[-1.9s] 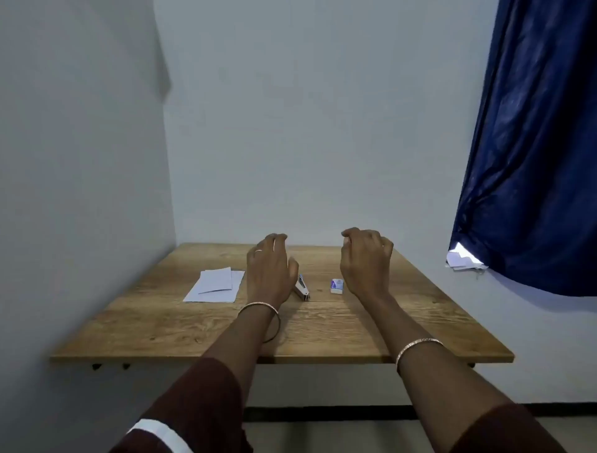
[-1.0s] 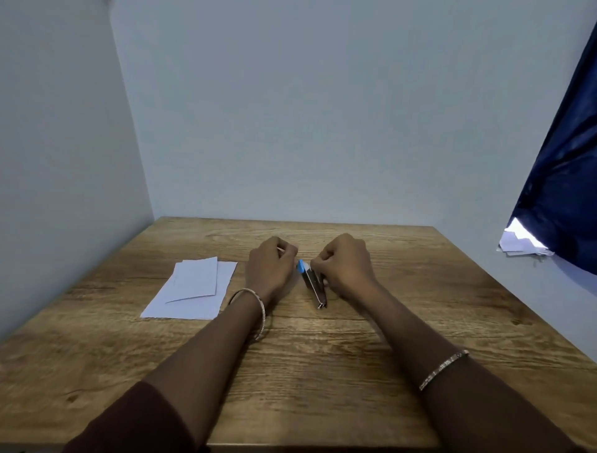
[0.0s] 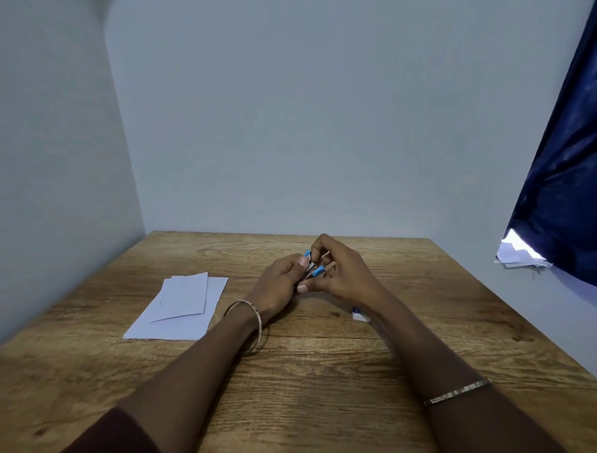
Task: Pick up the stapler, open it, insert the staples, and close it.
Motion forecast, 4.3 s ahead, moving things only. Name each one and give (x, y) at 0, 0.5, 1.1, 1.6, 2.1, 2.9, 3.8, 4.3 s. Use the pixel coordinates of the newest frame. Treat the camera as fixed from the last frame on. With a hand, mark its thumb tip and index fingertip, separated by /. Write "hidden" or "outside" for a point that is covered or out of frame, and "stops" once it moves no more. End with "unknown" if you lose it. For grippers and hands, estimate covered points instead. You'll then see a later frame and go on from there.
metal stapler with blue tips: (309, 270) (307, 268) (279, 272) (292, 261) (300, 291) (291, 293) (286, 292) (286, 291)
left hand: (306, 255)/(310, 280) (303, 253)/(313, 272) (262, 231)/(279, 244) (249, 217)/(297, 244) (306, 256)/(328, 275) (289, 249)/(311, 260) (276, 249)/(301, 258) (281, 248)/(302, 259)
right hand: (297, 289)/(314, 263) (295, 284)/(314, 260) (292, 274)/(316, 262) (326, 254)/(325, 244) (319, 253)/(305, 239) (301, 259)/(295, 255) (281, 270)/(276, 250) (290, 250)/(292, 269)

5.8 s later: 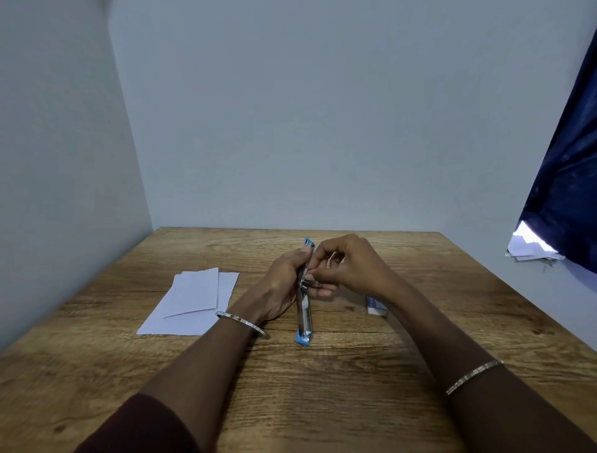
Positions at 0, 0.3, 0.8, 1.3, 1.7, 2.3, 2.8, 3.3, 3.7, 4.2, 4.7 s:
metal stapler with blue tips: (304, 292) (303, 292) (295, 284) (294, 286) (293, 287) (291, 287) (293, 287) (291, 284) stops
small blue and white staple box: (376, 306) (376, 306) (376, 306) (376, 306) (379, 305) (330, 252) (317, 252) (313, 248) stops
left hand: (308, 247)/(331, 267) (305, 246)/(328, 267) (296, 239)/(313, 252) (314, 256)/(309, 255) (316, 258)/(312, 253) (317, 252)/(325, 245) (314, 245)/(306, 247) (310, 243)/(302, 245) (308, 245)/(298, 244) stops
right hand: (306, 277)/(310, 272) (310, 274)/(316, 270) (344, 273)/(346, 271) (354, 273)/(347, 275) (364, 304)/(369, 287) (325, 269)/(325, 241) (318, 268)/(317, 246) (325, 263)/(330, 255) (340, 265)/(331, 259) (332, 260)/(332, 258) (332, 258)/(327, 256)

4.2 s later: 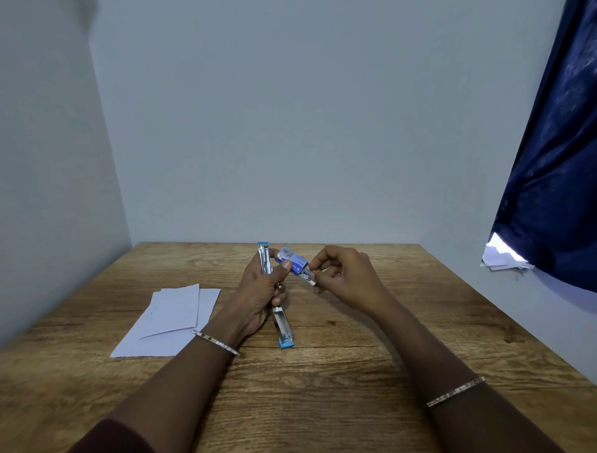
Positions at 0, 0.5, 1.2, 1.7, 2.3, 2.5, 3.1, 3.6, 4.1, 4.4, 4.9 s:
metal stapler with blue tips: (274, 296) (273, 297) (274, 300) (271, 301) (276, 306) (276, 306) (278, 305) (280, 304) (287, 305) (293, 307) (296, 309)
small blue and white staple box: (295, 262) (291, 262) (294, 266) (286, 262) (296, 265) (299, 268) (335, 275) (347, 292) (343, 298) stops
short strip of staples: hidden hidden hidden (315, 254) hidden hidden hidden hidden (312, 260) (299, 274) (294, 277)
left hand: (291, 262)/(282, 258) (288, 261)/(279, 258) (291, 264)/(284, 261) (281, 260)/(276, 251) (296, 267)/(297, 259) (298, 266)/(298, 258) (284, 251)/(296, 261) (279, 259)/(295, 267) (286, 256)/(300, 267) (290, 257)/(311, 263) (292, 260)/(318, 271)
right hand: (314, 274)/(313, 271) (314, 272)/(309, 270) (308, 271)/(309, 272) (319, 254)/(320, 257) (311, 261)/(312, 264) (311, 259)/(313, 264) (344, 265)/(344, 269) (360, 282)/(361, 286) (316, 269)/(320, 264) (304, 279)/(301, 271) (302, 276)/(296, 270)

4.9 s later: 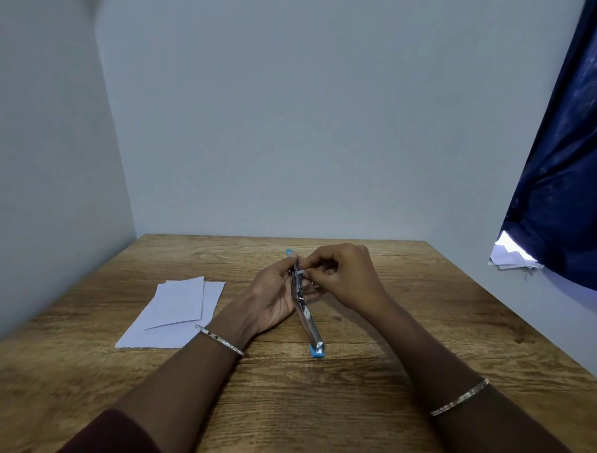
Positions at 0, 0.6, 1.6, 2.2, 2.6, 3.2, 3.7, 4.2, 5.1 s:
left hand: (298, 255)/(324, 266) (300, 251)/(312, 264) (308, 262)/(327, 274) (311, 267)/(338, 271) (318, 275)/(337, 283) (316, 275)/(338, 287) (300, 268)/(322, 272) (298, 264)/(323, 272) (304, 264)/(329, 263)
right hand: (309, 271)/(303, 264) (311, 271)/(310, 266) (309, 288)/(310, 281) (311, 269)/(317, 264) (321, 279)/(320, 272) (323, 273)/(327, 270) (309, 289)/(301, 272) (302, 270)/(308, 267) (309, 264)/(305, 260)

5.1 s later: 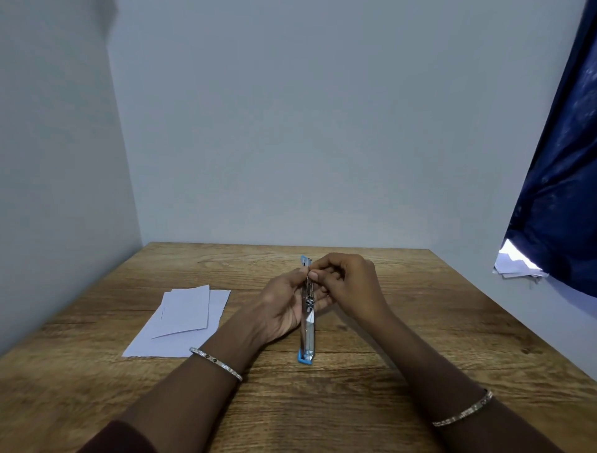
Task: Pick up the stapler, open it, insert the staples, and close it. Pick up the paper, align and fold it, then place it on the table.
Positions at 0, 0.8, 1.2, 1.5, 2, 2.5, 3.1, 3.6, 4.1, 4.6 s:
metal stapler with blue tips: (308, 308) (294, 297) (290, 273) (307, 265) (310, 272) (314, 269) (309, 301) (313, 307) (313, 313) (313, 313)
left hand: (309, 273)/(334, 272) (287, 261)/(302, 261) (282, 257)/(297, 251) (296, 250)/(320, 248) (312, 256)/(318, 248) (305, 249)/(308, 241) (263, 266)/(275, 262) (250, 294)/(262, 288) (138, 327)/(146, 307) (151, 330)/(160, 315)
right hand: (314, 273)/(310, 269) (319, 294)/(300, 273) (293, 282)/(293, 272) (303, 274)/(313, 254) (303, 276)/(299, 266) (306, 271)/(306, 262) (301, 309)/(309, 292) (302, 304)/(311, 295) (225, 316)/(224, 315) (184, 321)/(197, 292)

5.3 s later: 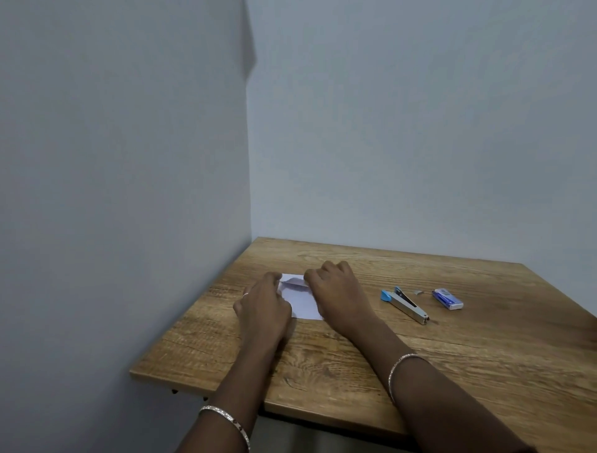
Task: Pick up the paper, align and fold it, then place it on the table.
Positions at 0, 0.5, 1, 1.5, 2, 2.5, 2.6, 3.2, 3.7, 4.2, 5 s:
small white paper slips: (293, 283) (365, 295) (387, 260) (387, 271) (386, 270) (393, 275) (396, 277) (399, 282) (393, 282) (395, 283) (388, 282)
left hand: (273, 293)/(277, 274) (351, 291)/(357, 296) (369, 255)/(375, 251) (372, 253)/(379, 267) (375, 265)/(376, 267) (383, 271)/(384, 270) (386, 272)/(389, 271) (392, 262)/(391, 264) (382, 260)/(384, 263) stops
right hand: (326, 294)/(315, 289) (384, 278)/(380, 283) (396, 261)/(396, 251) (407, 274)/(397, 267) (411, 273)/(396, 269) (392, 257)/(389, 261) (388, 261)/(387, 264) (387, 265)/(392, 268) stops

